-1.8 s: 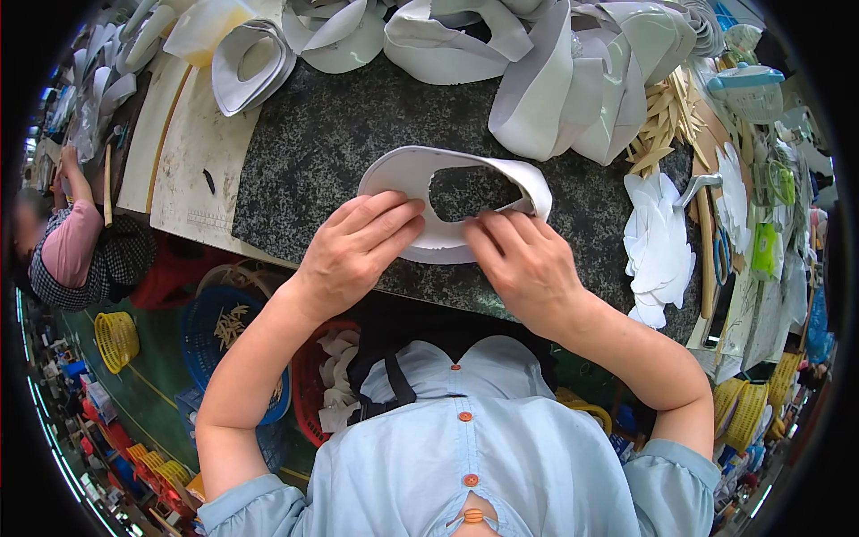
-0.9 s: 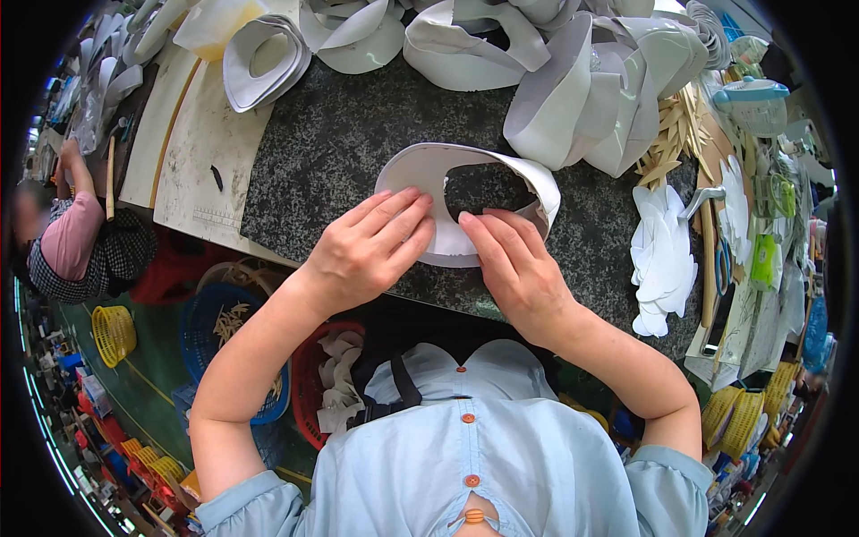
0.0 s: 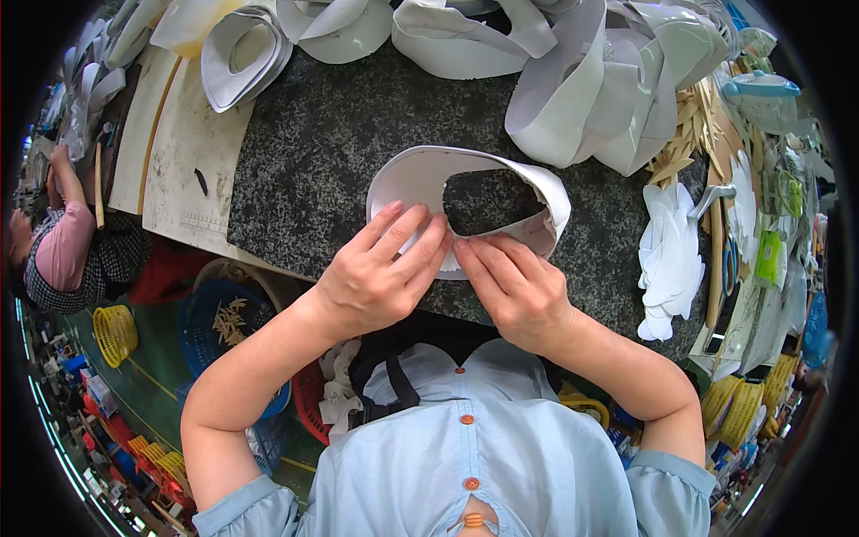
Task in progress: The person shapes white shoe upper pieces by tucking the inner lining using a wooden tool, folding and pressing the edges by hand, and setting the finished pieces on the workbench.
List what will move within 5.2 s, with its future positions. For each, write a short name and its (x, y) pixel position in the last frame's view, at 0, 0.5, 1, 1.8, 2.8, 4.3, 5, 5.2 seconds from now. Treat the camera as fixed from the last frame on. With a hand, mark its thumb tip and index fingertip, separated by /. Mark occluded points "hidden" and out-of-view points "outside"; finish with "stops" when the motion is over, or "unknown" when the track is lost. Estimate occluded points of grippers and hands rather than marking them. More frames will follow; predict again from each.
white shoe upper with bow: (463, 208) (463, 200) (477, 215) (483, 220) (476, 250) (484, 196) (578, 182) (525, 219)
hammer with wooden handle: (715, 242) (715, 242) (715, 242) (708, 221) (588, 245) (706, 256) (704, 243) (704, 243)
left hand: (420, 267)/(440, 236) (420, 298)/(454, 255) (474, 322)/(497, 261) (446, 174)/(450, 105) (434, 222)/(439, 188) (383, 276)/(407, 261) (503, 283)/(543, 265) (455, 258)/(482, 229)
right hand: (483, 283)/(468, 242) (512, 299)/(492, 253) (561, 281)/(553, 228) (706, 222)/(714, 214) (574, 272)/(570, 246) (694, 254)/(700, 238) (561, 277)/(574, 217) (571, 245)/(576, 195)

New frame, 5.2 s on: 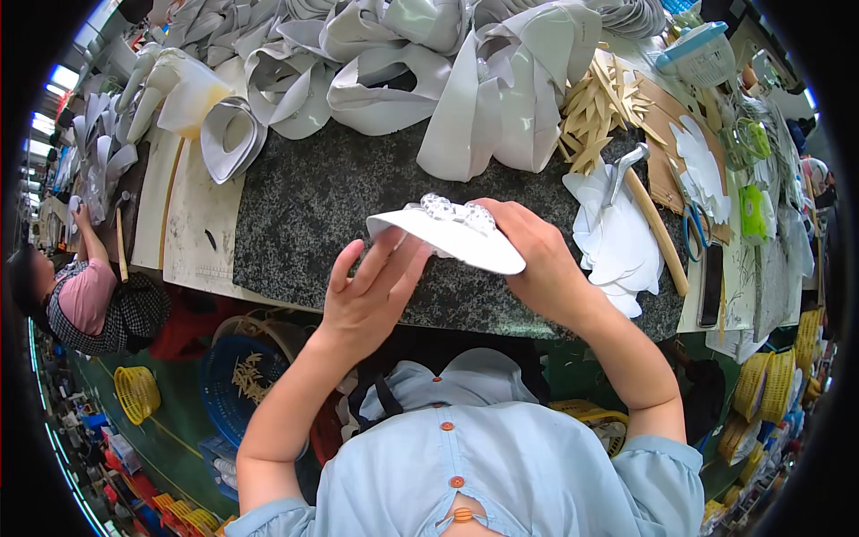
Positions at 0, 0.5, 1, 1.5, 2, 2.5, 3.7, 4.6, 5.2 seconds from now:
white shoe upper with bow: (450, 232) (505, 213) (507, 215) (504, 209) (514, 210) (429, 177) (409, 241) (227, 176) (226, 142)
left hand: (404, 277)/(415, 247) (424, 272)/(433, 256) (444, 277)/(454, 258) (442, 274)/(452, 261) (444, 266)/(459, 254) (330, 226)/(361, 198) (386, 334)/(390, 332) (204, 123)/(205, 105) (222, 101)/(212, 73)
right hand: (495, 244)/(477, 199) (531, 227)/(551, 258) (500, 272)/(490, 257) (493, 274)/(484, 258) (518, 289)/(494, 265) (467, 241)/(465, 206) (488, 233)/(478, 218) (448, 239)/(431, 271) (460, 276)/(452, 294)

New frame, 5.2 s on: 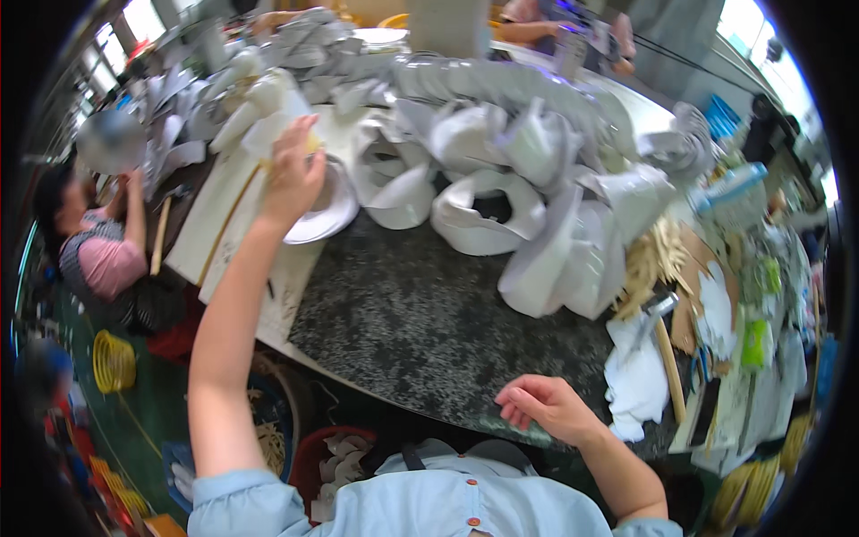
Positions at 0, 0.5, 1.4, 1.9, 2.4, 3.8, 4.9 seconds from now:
white shoe upper with bow: (541, 255) (541, 255) (541, 255) (541, 255) (541, 255) (526, 255) (509, 355)
left hand: (321, 153)/(319, 120) (487, 320)/(501, 305) (520, 371)/(532, 358) (539, 279)/(551, 258) (548, 280)/(558, 267) (522, 246)/(522, 235) (453, 335)/(453, 307)
right hand: (512, 392)/(498, 404) (538, 494)/(542, 494) (524, 464)/(521, 458) outside outside (558, 476)/(551, 473) (534, 407)/(532, 400)

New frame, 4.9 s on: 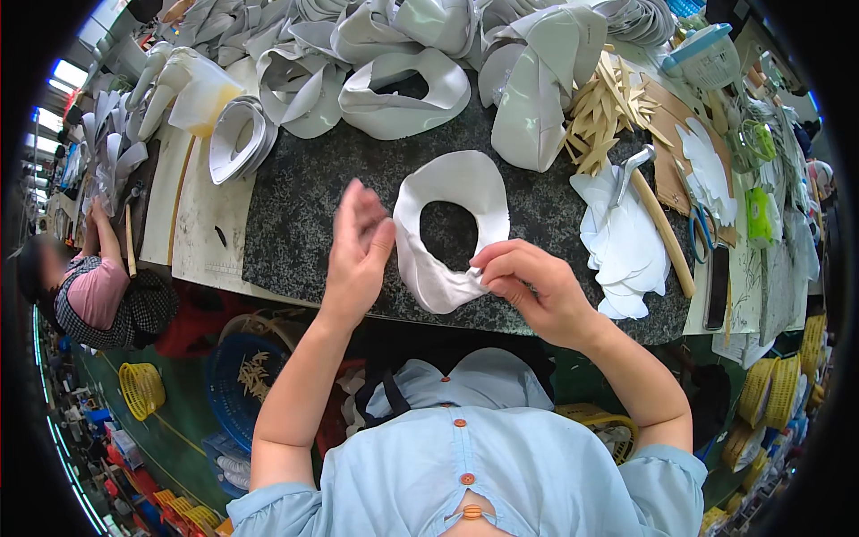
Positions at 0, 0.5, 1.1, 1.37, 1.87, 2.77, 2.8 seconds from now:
white shoe upper with bow: (451, 228) (446, 205) (457, 229) (379, 256) (432, 257) (450, 273) (452, 276)
left hand: (387, 220)/(385, 193) (420, 317)/(433, 313) (418, 339)/(402, 310) (457, 309)/(452, 285) (475, 285)/(466, 275) (488, 286)/(480, 282) (485, 279)/(478, 278)
right hand: (492, 283)/(487, 275) (507, 287)/(499, 268) (494, 276)/(485, 246) (478, 264)/(461, 244) (492, 281)/(485, 248) (514, 310)/(503, 284) (518, 313)/(506, 287)

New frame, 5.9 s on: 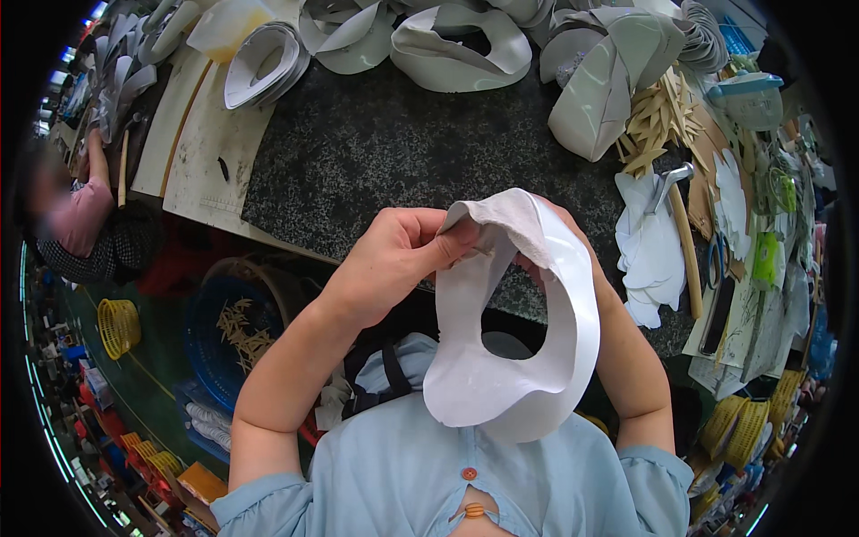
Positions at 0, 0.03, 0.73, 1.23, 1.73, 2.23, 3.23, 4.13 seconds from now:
white shoe upper with bow: (514, 315) (516, 316) (502, 297) (525, 302) (520, 277) (507, 279) (432, 284) (422, 309)
left hand: (471, 236)/(481, 242) (471, 237)/(481, 244) (453, 245)/(471, 245) (468, 227)/(481, 255) (457, 226)/(474, 242) (435, 228)/(458, 237) (411, 243)/(425, 227) (447, 267)/(450, 240)
right hand: (505, 239)/(484, 212) (506, 239)/(485, 213) (489, 286)/(491, 253) (494, 269)/(489, 227) (492, 248)/(484, 235) (464, 249)/(462, 249) (476, 274)/(492, 263) (485, 257)/(482, 244)

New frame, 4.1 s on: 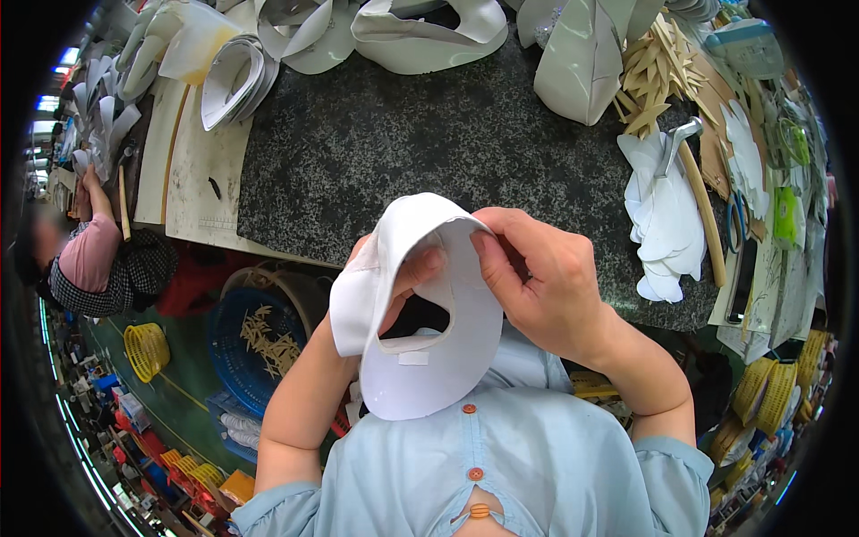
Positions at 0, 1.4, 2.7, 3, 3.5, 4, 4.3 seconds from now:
white shoe upper with bow: (419, 306) (491, 276) (549, 272) (548, 278) (460, 251) (565, 218) (583, 261)
blue-handled scissors: (734, 208) (734, 208) (734, 208) (734, 208) (732, 190) (684, 261) (593, 280)
left hand: (443, 258)/(445, 228) (448, 245)/(461, 228) (485, 246)/(491, 241) (489, 248)/(497, 234) (426, 220)/(438, 206) (489, 184)/(497, 184) (513, 230)/(521, 215)
right hand: (479, 245)/(474, 231) (491, 280)/(480, 253) (500, 236)/(496, 225) (499, 255)/(490, 227) (731, 211)/(745, 192) (671, 291)/(682, 276) (598, 322)/(612, 276)

